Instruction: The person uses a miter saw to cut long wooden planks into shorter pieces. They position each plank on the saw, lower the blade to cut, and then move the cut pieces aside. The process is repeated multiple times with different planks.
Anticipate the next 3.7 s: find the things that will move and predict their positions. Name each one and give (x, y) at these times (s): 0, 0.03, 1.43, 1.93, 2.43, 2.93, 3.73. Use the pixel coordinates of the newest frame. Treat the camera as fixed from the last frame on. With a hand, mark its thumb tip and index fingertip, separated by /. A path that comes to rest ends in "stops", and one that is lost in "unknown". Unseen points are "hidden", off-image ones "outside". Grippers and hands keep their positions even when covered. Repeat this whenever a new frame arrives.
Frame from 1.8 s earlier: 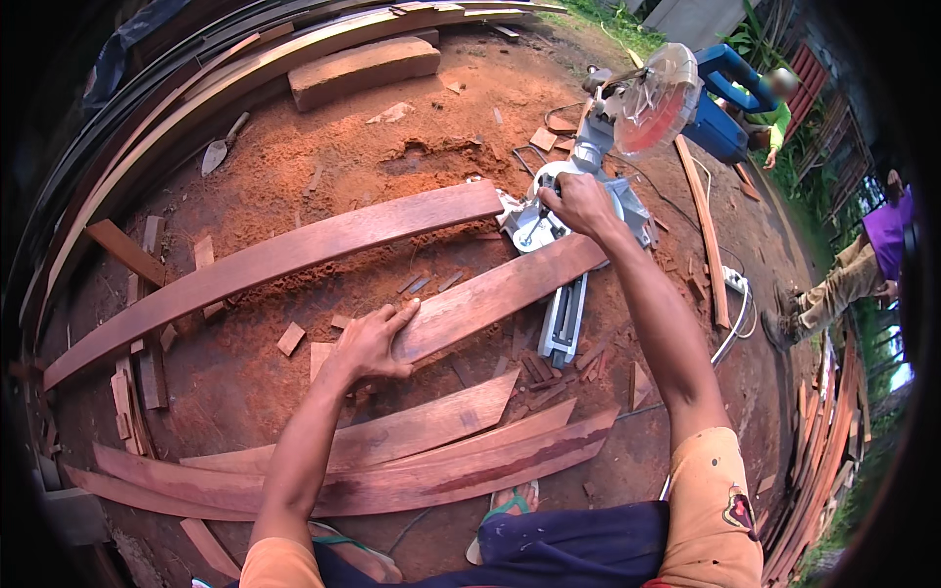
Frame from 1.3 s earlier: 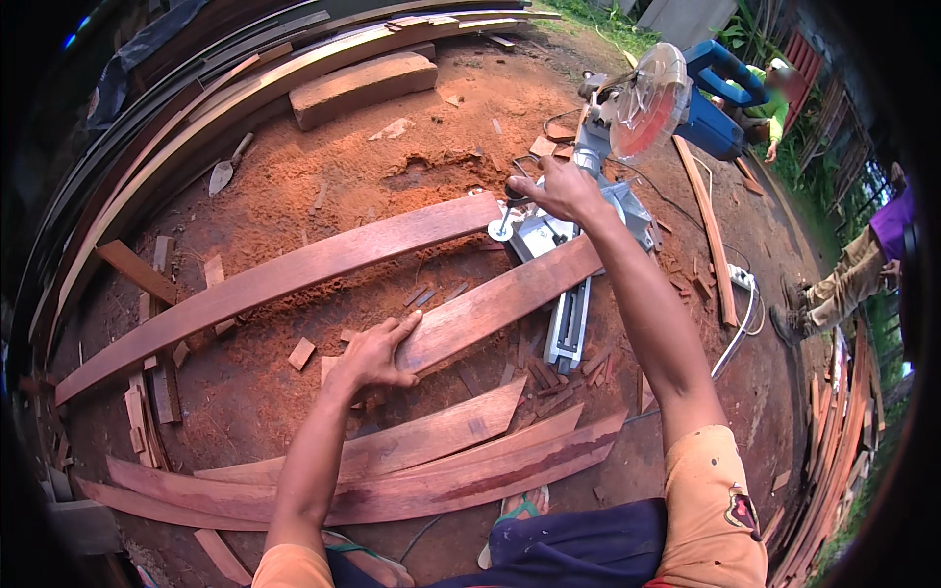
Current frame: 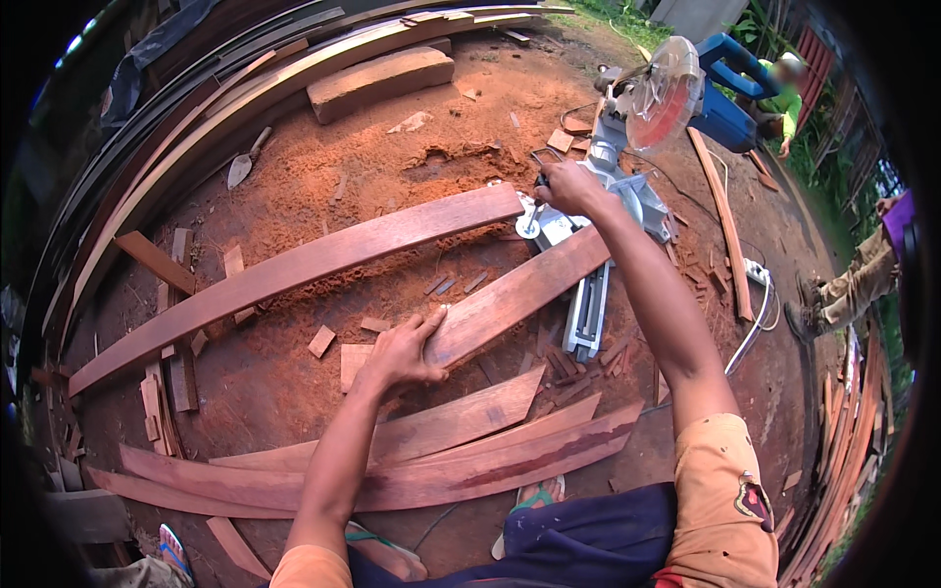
short reddish plank with angled end: (512, 297) (513, 297) (512, 248) (514, 248) (496, 255) (472, 267) (498, 253)
hold-down clamp with black knob: (537, 196) (538, 195) (560, 202) stops
left hand: (440, 378)/(442, 305) (439, 379)/(442, 307) (413, 326)/(423, 259) (410, 322)/(423, 256) (467, 317)/(459, 234) (540, 270)/(534, 227) (513, 295)/(495, 227)
right hand: (533, 193)/(547, 187) (536, 194)/(543, 187) (532, 291)/(563, 261) (561, 290)/(585, 256) (557, 278)/(586, 236) stops

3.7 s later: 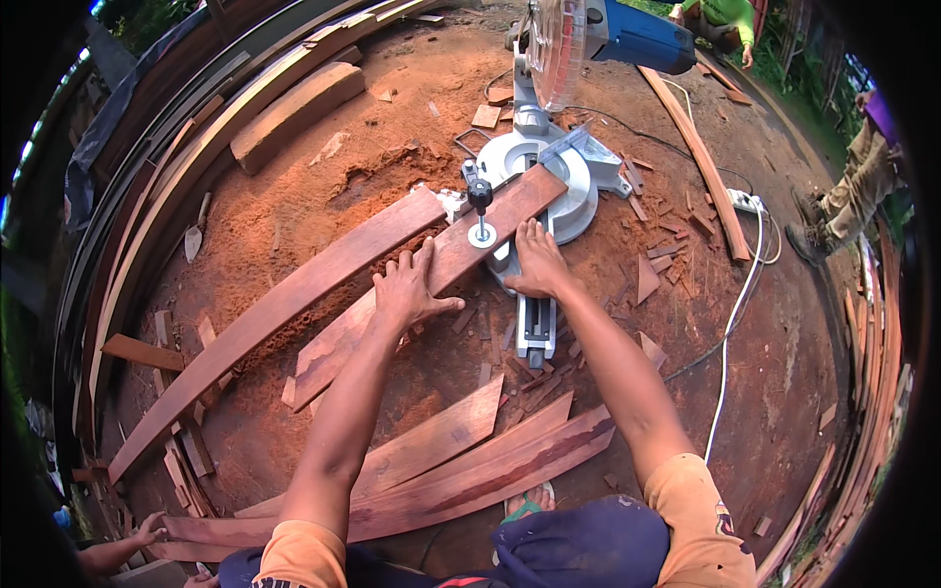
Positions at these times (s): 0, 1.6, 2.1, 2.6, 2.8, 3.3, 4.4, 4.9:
short reddish plank with angled end: (435, 268) (407, 290) (407, 288) (409, 294) (394, 307) (410, 292) (409, 301) (403, 306)
blue miter saw head with clear blade guard: (581, 41) (581, 41) (581, 41) (581, 41) (581, 41) (598, 25) (623, 188) (615, 203)
left hand: (461, 308)/(427, 241) (486, 276)/(466, 228) (484, 275)/(466, 231) (478, 287)/(458, 232) (465, 297)/(447, 237) (455, 302)/(441, 241) stops
right hand: (508, 281)/(527, 221) (508, 154)/(514, 142) unknown

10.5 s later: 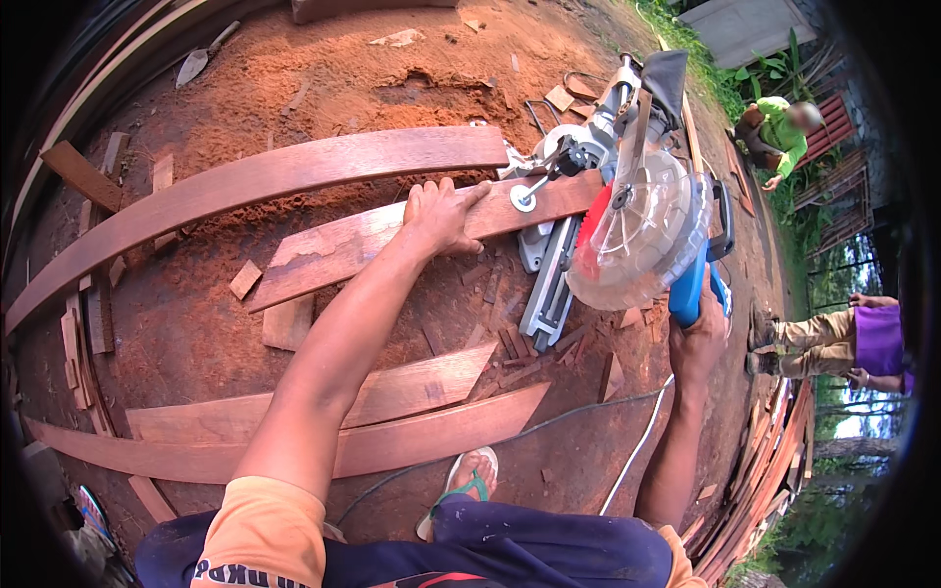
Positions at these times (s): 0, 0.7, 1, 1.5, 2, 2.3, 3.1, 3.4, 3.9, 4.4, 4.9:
short reddish plank with angled end: (412, 231) (412, 231) (412, 231) (413, 230) (418, 227) (415, 230) (416, 233) (416, 233) (439, 223) (418, 233) (421, 236)
blue miter saw head with clear blade guard: (647, 229) (647, 230) (647, 230) (660, 224) (731, 172) stops
right hand: (677, 309)/(708, 263) (678, 309)/(708, 263) (676, 311)/(708, 265) (701, 294)/(734, 248) (813, 210)/(832, 183) (550, 164)/(560, 136) (558, 157)/(580, 172) (564, 168)/(576, 162) (566, 172)/(569, 163) (580, 174)/(589, 169) (587, 183)/(593, 163)

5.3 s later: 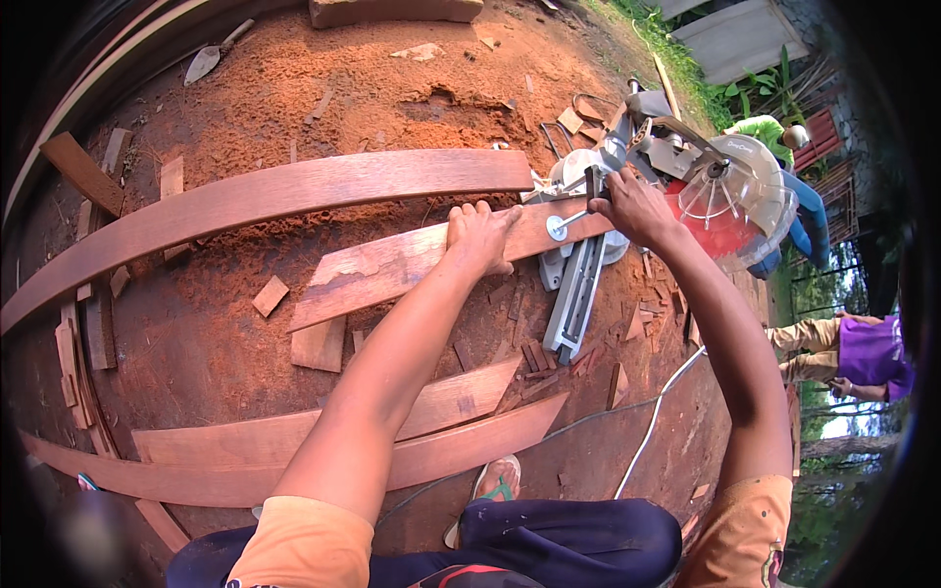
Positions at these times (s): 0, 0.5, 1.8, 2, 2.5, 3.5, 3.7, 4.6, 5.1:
blue miter saw head with clear blade guard: (743, 203) (743, 203) (743, 203) (743, 203) (743, 203) (743, 203) (735, 217) (652, 273) (650, 275)
left hand: (505, 274)/(517, 210) (505, 272)/(516, 209) (502, 279)/(516, 214) (495, 276)/(512, 212) (494, 276)/(499, 205) (382, 232)/(340, 247) (382, 233)/(339, 251) (394, 232)/(352, 243) (394, 234)/(351, 246)
right hand: (594, 199)/(615, 195) (591, 191)/(613, 193) (590, 184)/(606, 200) (591, 212)/(615, 205) (552, 268)/(578, 217) (820, 241)/(839, 198) (785, 238)/(790, 202) (656, 349)/(678, 324) (655, 342)/(675, 328)

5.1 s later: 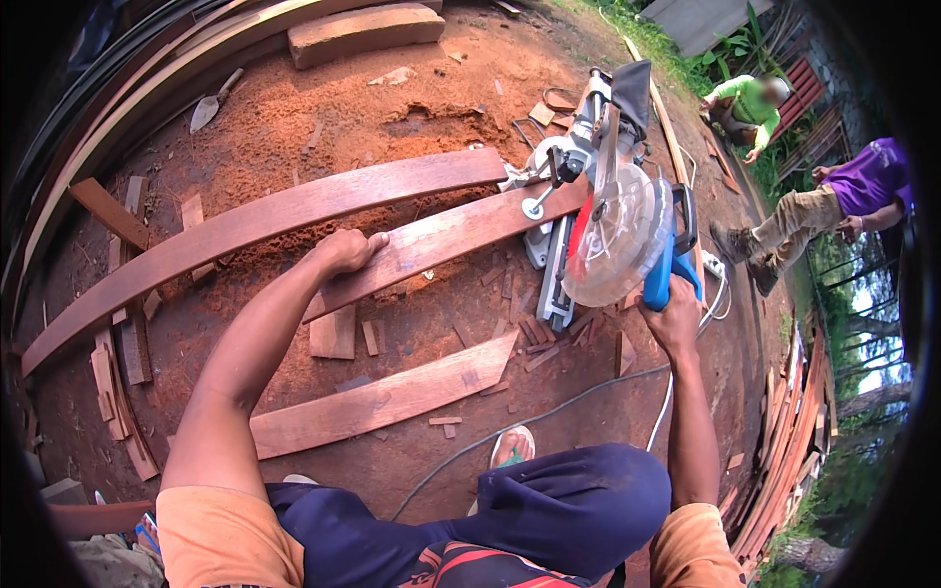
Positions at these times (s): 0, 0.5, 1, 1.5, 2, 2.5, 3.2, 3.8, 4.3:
blue miter saw head with clear blade guard: (623, 235) (623, 235) (623, 227) (626, 217) (624, 206) (625, 195) (623, 178) (637, 156) (690, 129)
right hand: (644, 300)/(661, 283) (653, 297)/(663, 289) (652, 289)/(663, 280) (652, 275)/(664, 266) (654, 260)/(664, 251) (654, 245)/(665, 239) (659, 227)/(664, 217) (677, 185)/(685, 176) (636, 164)/(636, 162)

